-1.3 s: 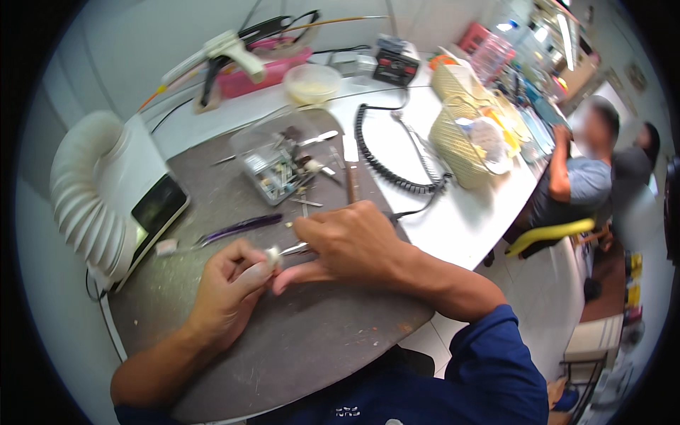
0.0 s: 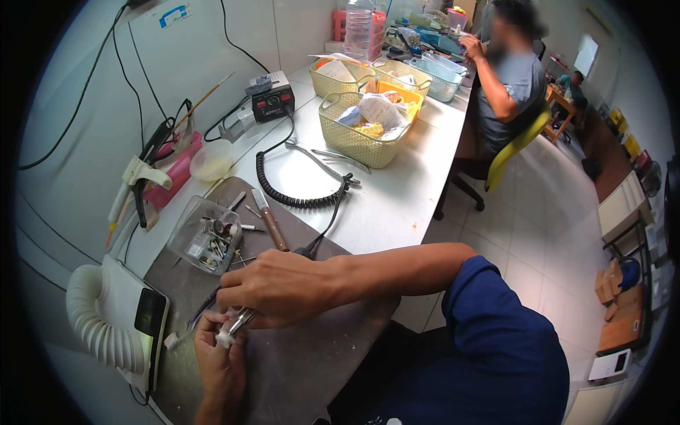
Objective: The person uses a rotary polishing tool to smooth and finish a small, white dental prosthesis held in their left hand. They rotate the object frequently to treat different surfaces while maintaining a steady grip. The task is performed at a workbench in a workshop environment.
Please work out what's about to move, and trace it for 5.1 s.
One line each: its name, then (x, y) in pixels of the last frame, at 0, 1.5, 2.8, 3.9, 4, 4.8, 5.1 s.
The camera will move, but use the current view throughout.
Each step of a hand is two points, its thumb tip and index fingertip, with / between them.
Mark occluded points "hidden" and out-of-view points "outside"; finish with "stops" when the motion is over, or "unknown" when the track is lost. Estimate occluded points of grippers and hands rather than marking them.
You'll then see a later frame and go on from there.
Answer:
rotary polishing handpiece with white buff wheel: (243, 318) (211, 292) (227, 312) (256, 282) stops
left hand: (231, 323)/(223, 319) (214, 317)/(225, 333) (224, 319)/(219, 309) (228, 311)/(230, 301) (229, 311)/(231, 303) (235, 312)/(236, 309) (233, 312)/(238, 308)
right hand: (247, 328)/(243, 305) (233, 273)/(227, 264) (238, 306)/(241, 297) (254, 322)/(274, 276) (254, 323)/(274, 277) (264, 325)/(273, 278) (265, 325)/(274, 276)

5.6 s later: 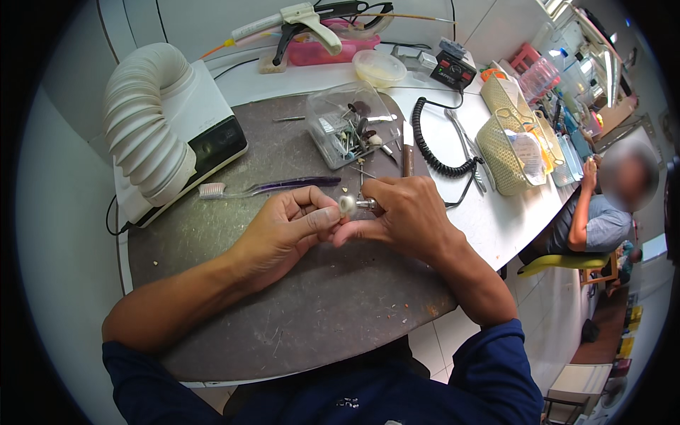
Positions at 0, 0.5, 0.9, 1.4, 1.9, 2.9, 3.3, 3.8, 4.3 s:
rotary polishing handpiece with white buff wheel: (368, 204) (366, 205) (353, 206) (343, 199) (361, 203) (362, 204) (371, 201) (367, 207) (366, 200)
small white dental crown: (343, 218) (340, 219) (333, 218) (325, 212) (337, 215) (339, 216) (346, 215) (343, 218) (342, 212)

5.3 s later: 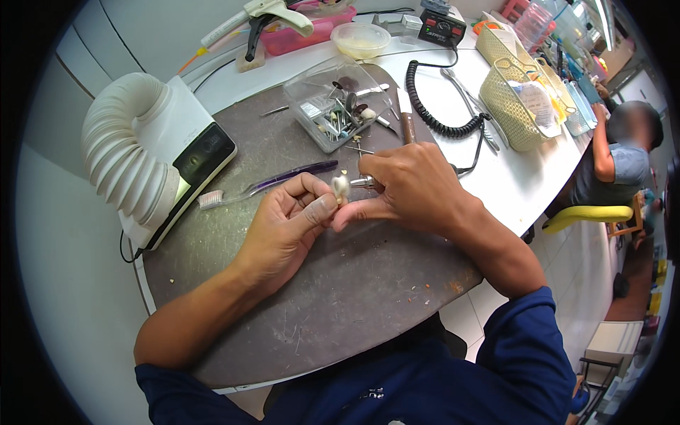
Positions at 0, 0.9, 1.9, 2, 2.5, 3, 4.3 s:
rotary polishing handpiece with white buff wheel: (364, 182) (366, 186) (367, 192) (366, 188) (366, 194) (367, 189) (372, 194)

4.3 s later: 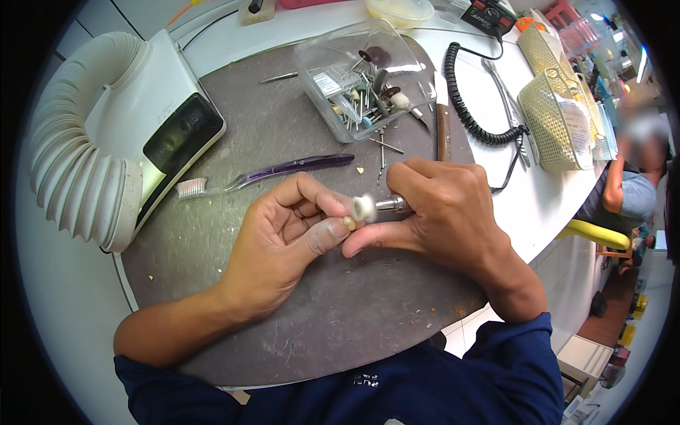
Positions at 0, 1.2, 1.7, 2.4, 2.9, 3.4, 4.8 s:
rotary polishing handpiece with white buff wheel: (392, 204) (393, 199) (395, 200) (371, 200) (354, 198) (355, 204) (355, 204)
small white dental crown: (348, 223) (360, 217) (359, 220) (340, 219) (325, 216) (327, 225) (326, 221)
left hand: (349, 227)/(335, 212) (353, 221)/(342, 211) (352, 227)/(341, 216) (337, 221)/(324, 213) (328, 212)/(313, 208) (333, 213)/(320, 213) (331, 210)/(317, 207)
right hand: (353, 251)/(419, 207) (358, 243)/(418, 204) (361, 252)/(421, 205) (347, 249)/(406, 202) (338, 244)/(386, 195) (339, 246)/(390, 193) (339, 241)/(388, 194)

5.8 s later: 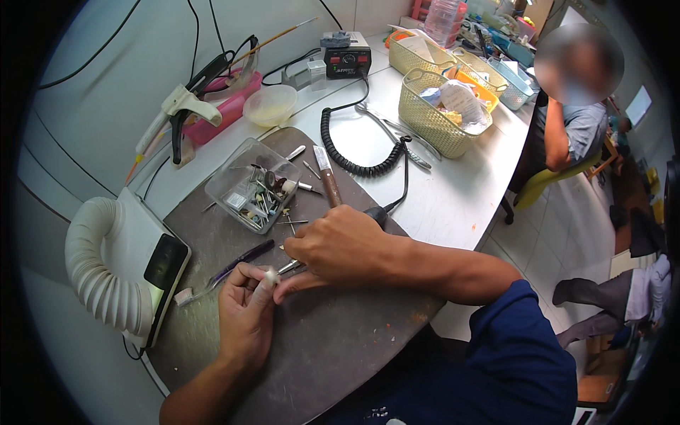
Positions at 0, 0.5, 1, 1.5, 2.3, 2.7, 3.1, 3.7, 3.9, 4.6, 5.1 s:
rotary polishing handpiece with white buff wheel: (292, 265) (295, 258) (298, 257) (297, 265) (327, 247) (323, 237) (321, 238) (321, 233) (322, 226) (323, 240) (318, 251)
left hand: (269, 279)/(265, 278) (269, 282)/(265, 276) (272, 283)/(267, 276) (273, 287)/(269, 281) (298, 273)/(295, 266) (304, 260)/(302, 254) (302, 257)/(300, 255) (301, 256)/(296, 252) (300, 257)/(295, 252) (298, 266)/(297, 260) (291, 272)/(289, 269)
right hand: (286, 299)/(320, 254) (288, 296)/(323, 252) (290, 297)/(326, 250) (292, 303)/(325, 254) (311, 289)/(337, 244) (306, 279)/(342, 225) (302, 279)/(341, 225) (302, 270)/(343, 219) (307, 256)/(323, 217) (309, 281)/(338, 235) (306, 286)/(332, 246)

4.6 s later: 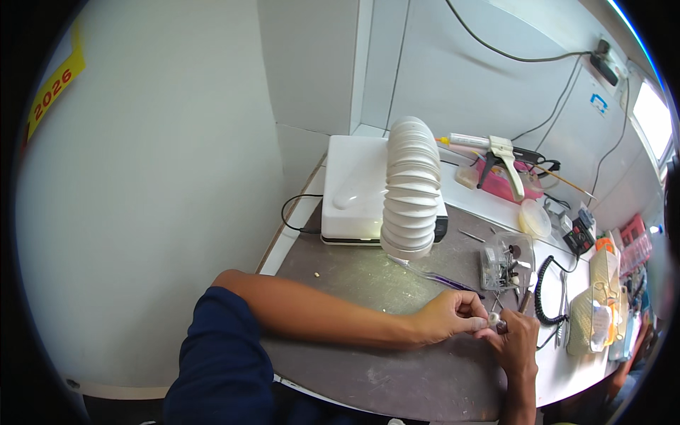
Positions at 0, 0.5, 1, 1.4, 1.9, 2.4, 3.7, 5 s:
rotary polishing handpiece with white buff wheel: (501, 325) (493, 328) (489, 324) (483, 321) (492, 316) (491, 316) (498, 328) (500, 333)
left hand: (486, 324)/(484, 320) (483, 324)/(478, 320) (475, 322)/(473, 316) (471, 321)/(469, 315) (477, 317)/(474, 308) (477, 318)/(474, 312) (481, 320)/(480, 313) (480, 321)/(485, 317)
right hand: (470, 337)/(505, 331) (467, 337)/(498, 333) (467, 334)/(495, 331) (464, 335)/(491, 329) (466, 332)/(498, 328) (466, 335)/(495, 328) (475, 336)/(505, 331) (483, 331)/(504, 331)

